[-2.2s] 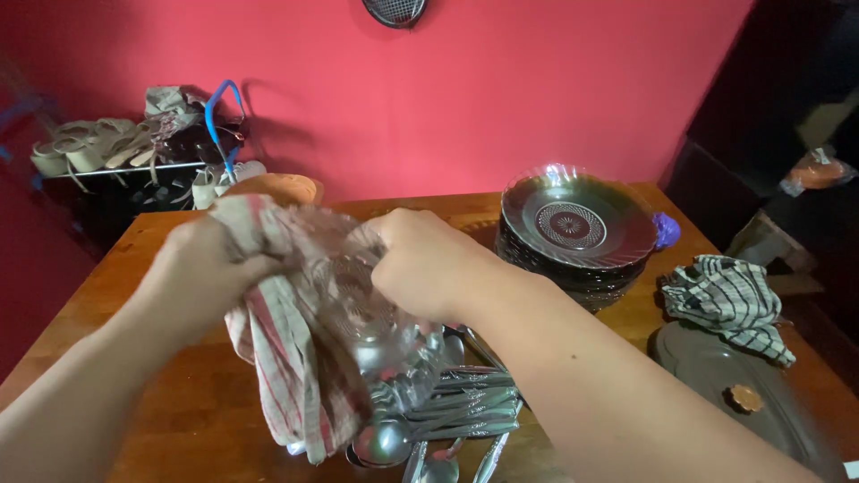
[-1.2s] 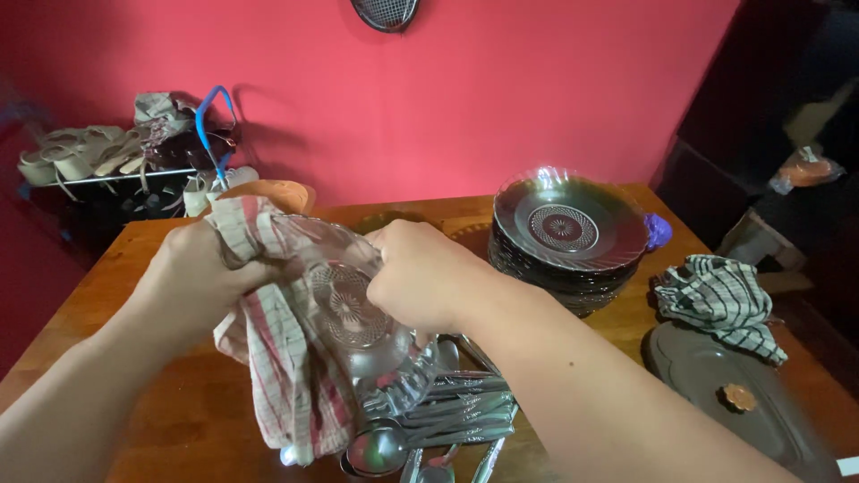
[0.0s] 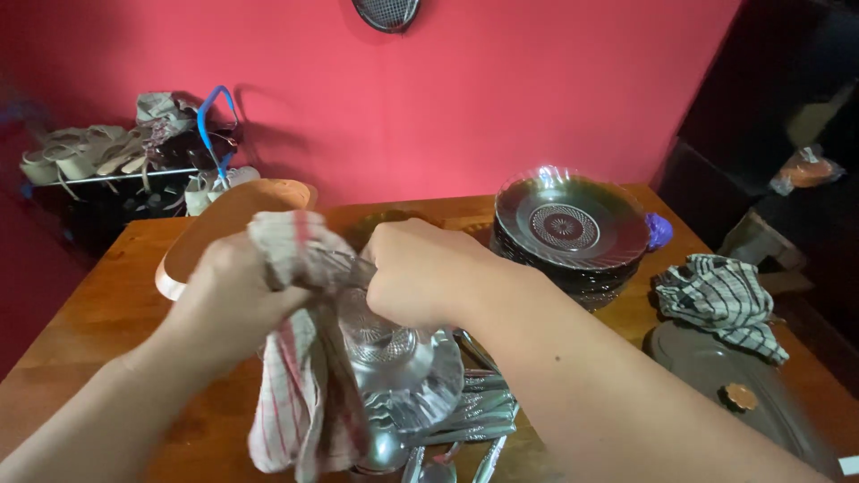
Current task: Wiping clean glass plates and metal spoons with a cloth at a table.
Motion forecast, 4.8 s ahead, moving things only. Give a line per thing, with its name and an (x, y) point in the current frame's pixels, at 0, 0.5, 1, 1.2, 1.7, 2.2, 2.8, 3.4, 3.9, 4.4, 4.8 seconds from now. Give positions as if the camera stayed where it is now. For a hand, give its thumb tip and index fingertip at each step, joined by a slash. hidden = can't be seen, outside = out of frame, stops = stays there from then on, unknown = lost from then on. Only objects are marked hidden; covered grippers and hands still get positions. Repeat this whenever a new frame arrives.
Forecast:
beige cloth with red stripes: (303, 346) (282, 334) (297, 342) (287, 314) (296, 339) (286, 349) (309, 357) (277, 329) (316, 300) (313, 336) (259, 309)
clear glass plate: (376, 333) (353, 319) (372, 332) (355, 313) (371, 342) (364, 354) (355, 357) (338, 289) (350, 221) (375, 259) (291, 230)
left hand: (302, 288)/(298, 279) (300, 273)/(280, 262) (314, 286)/(290, 272) (300, 275)/(297, 253) (333, 290)/(345, 251) (312, 296)/(326, 268) (341, 289)/(345, 276) (308, 254)/(300, 231) (309, 276)/(335, 252) (337, 315)/(335, 297) (188, 189)/(208, 191)
right hand: (406, 300)/(382, 298) (396, 320)/(341, 275) (406, 297)/(363, 281) (365, 292)/(355, 280) (398, 306)/(396, 299) (386, 308)/(377, 297) (393, 319)/(381, 315) (388, 279)/(339, 249) (377, 235)/(374, 201) (440, 170)/(404, 211) (383, 204)/(391, 249)

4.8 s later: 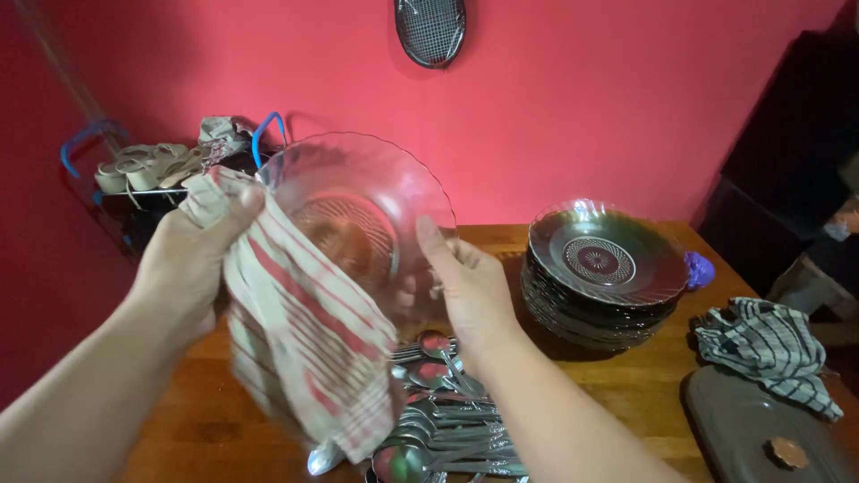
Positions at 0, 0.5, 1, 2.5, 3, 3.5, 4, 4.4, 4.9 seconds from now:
beige cloth with red stripes: (306, 315) (367, 302) (384, 279) (302, 339) (265, 340) (287, 345) (287, 341) (300, 347) (322, 340)
clear glass plate: (342, 244) (391, 257) (399, 266) (361, 294) (343, 309) (358, 382) (363, 304) (367, 362) (353, 311)
left hand: (257, 203)/(272, 206) (393, 192)/(357, 239) (418, 220)/(397, 193) (294, 217)/(323, 213) (306, 228)/(331, 230) (352, 265)/(367, 252) (304, 248)/(337, 207) (366, 265)/(362, 252) (343, 206)/(352, 207)
right hand: (428, 225)/(431, 267) (435, 173)/(400, 233) (464, 169)/(429, 231) (442, 190)/(426, 241) (420, 187)/(405, 238) (348, 223)/(363, 285) (424, 186)/(426, 234) (355, 233)/(354, 266) (389, 205)/(374, 233)

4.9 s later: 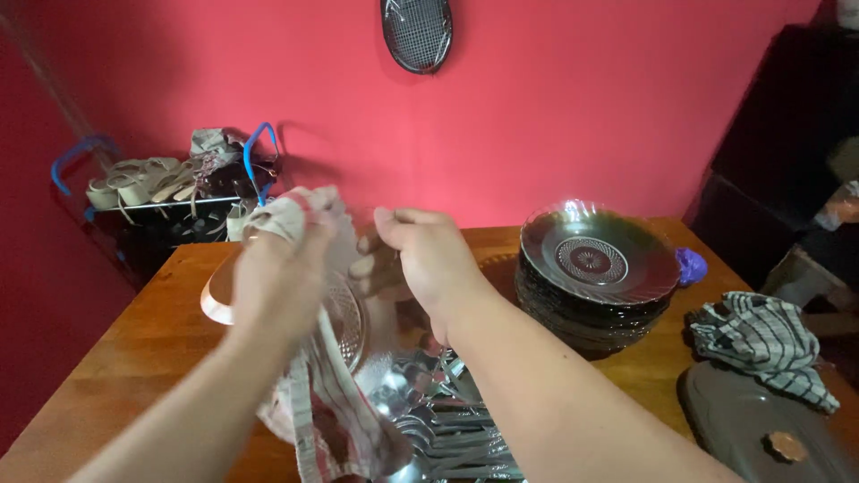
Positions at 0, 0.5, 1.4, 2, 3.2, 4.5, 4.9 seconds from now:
beige cloth with red stripes: (315, 349) (310, 324) (356, 313) (345, 327) (200, 316) (347, 322) (305, 347)
clear glass plate: (346, 319) (354, 269) (381, 233) (375, 229) (368, 303) (356, 361) (373, 341)
left hand: (333, 213)/(343, 214) (293, 202)/(319, 202) (357, 279)/(360, 247) (299, 228)/(338, 221) (259, 202)/(273, 168) (376, 297)/(400, 227) (344, 274)/(343, 219)
right hand: (379, 211)/(366, 240) (438, 178)/(412, 200) (474, 179)/(440, 196) (446, 167)/(415, 193) (429, 260)/(398, 258) (395, 312)/(369, 289) (419, 312)/(386, 262)

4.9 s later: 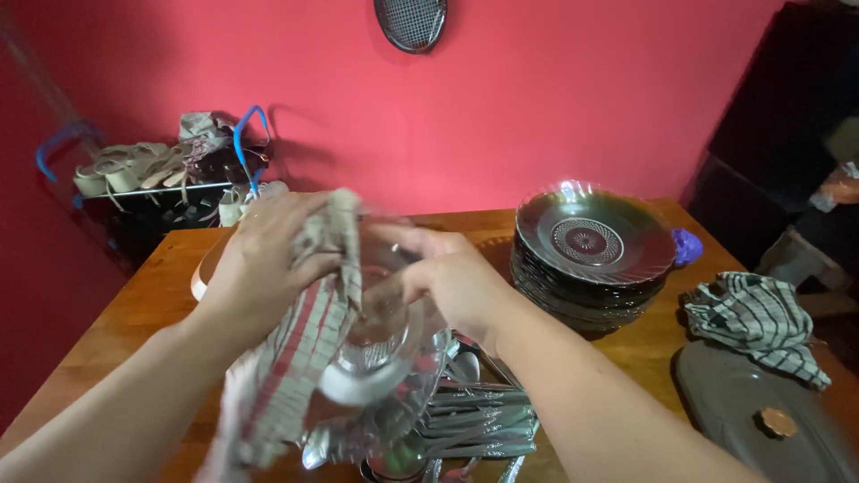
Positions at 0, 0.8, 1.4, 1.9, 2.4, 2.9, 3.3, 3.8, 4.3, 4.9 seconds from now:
beige cloth with red stripes: (295, 335) (277, 308) (281, 309) (296, 309) (287, 266) (314, 299) (347, 339) (332, 312) (336, 328) (336, 316)
clear glass plate: (365, 329) (327, 261) (341, 298) (348, 307) (310, 248) (313, 302) (354, 346) (329, 319) (346, 348) (341, 330)
left hand: (334, 261)/(331, 205) (283, 214)/(268, 196) (298, 258)/(294, 156) (288, 258)/(284, 194) (250, 212)/(250, 176) (282, 248)/(284, 190) (321, 269)/(349, 224) (315, 230)/(350, 198) (337, 267)/(343, 215) (319, 229)/(365, 199)
right hand: (412, 298)/(377, 248) (379, 294)/(355, 229) (398, 284)/(343, 243) (398, 297)/(348, 264) (371, 301)/(334, 207) (369, 303)/(329, 257) (388, 310)/(367, 304) (382, 293)/(369, 288) (391, 294)/(391, 289) (392, 288)/(365, 249)

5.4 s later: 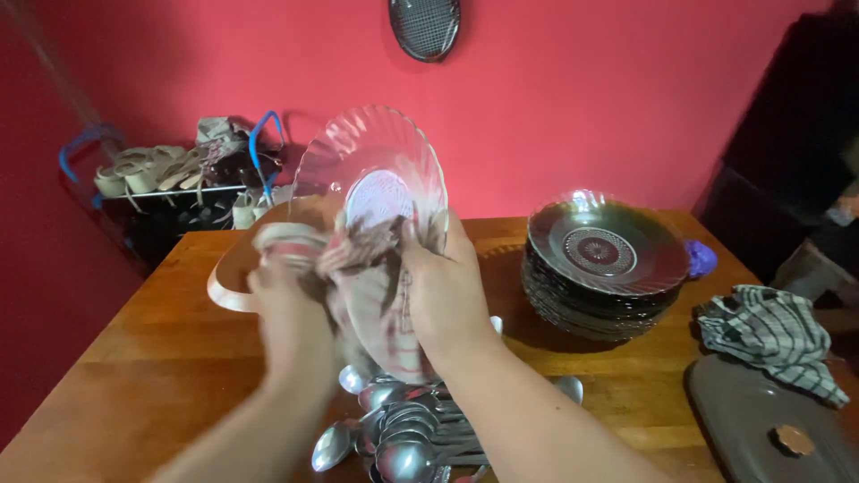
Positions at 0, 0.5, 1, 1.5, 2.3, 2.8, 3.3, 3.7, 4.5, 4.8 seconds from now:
beige cloth with red stripes: (360, 284) (390, 245) (379, 303) (276, 188) (354, 250) (297, 341) (345, 303) (363, 282) stops
clear glass plate: (373, 208) (415, 171) (398, 249) (350, 262) (391, 244) (373, 306) (426, 275) (423, 260) stops
left hand: (306, 279)/(291, 249) (377, 255)/(371, 174) (332, 342)/(353, 288) (255, 210)/(258, 186) (343, 256)/(376, 263) (300, 326)/(311, 319) (369, 298)/(357, 289) (384, 281)/(364, 275) (385, 280)/(364, 287) (384, 273)/(368, 280)
right hand: (404, 228)/(395, 202) (447, 176)/(420, 175) (489, 169)/(415, 215) (407, 195)/(384, 231) (400, 208)/(404, 237) (377, 321)/(389, 296) (449, 282)/(485, 266) (451, 276)/(479, 253) stops

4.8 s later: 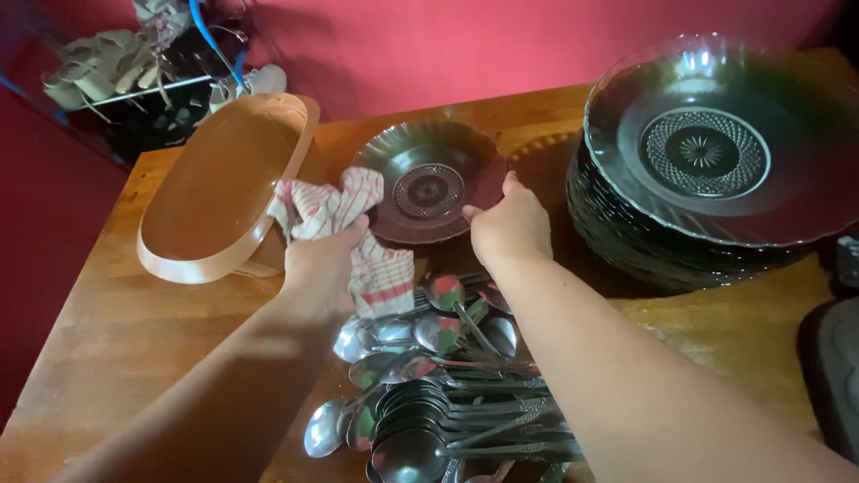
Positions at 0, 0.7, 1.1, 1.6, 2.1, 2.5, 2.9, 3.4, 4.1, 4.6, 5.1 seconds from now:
beige cloth with red stripes: (344, 235) (193, 361) (163, 321) (240, 364) (439, 364) (692, 210) (695, 207) (742, 234) (425, 369) (327, 395) (332, 403)
clear glass plate: (714, 148) (714, 148) (714, 148) (714, 148) (714, 148) (714, 148) (743, 135) (808, 115) (433, 265) (347, 273) (348, 332)
left hand: (366, 215)/(349, 221) (188, 318)/(212, 311) (84, 274)/(138, 255) (231, 351)/(261, 347) (486, 374)/(486, 322) (717, 92)/(737, 110) (740, 144)/(628, 156) (775, 153)/(734, 154) (436, 371)/(434, 266) (332, 460)/(336, 361) outside/(335, 370)
right hand: (466, 211)/(506, 173) (182, 256)/(161, 291) (208, 269)/(203, 277) (240, 317)/(236, 310) (576, 237)/(503, 255) outside (823, 220)/outside outside (516, 271)/(466, 218) (449, 248)/(384, 187) (466, 278)/(400, 227)

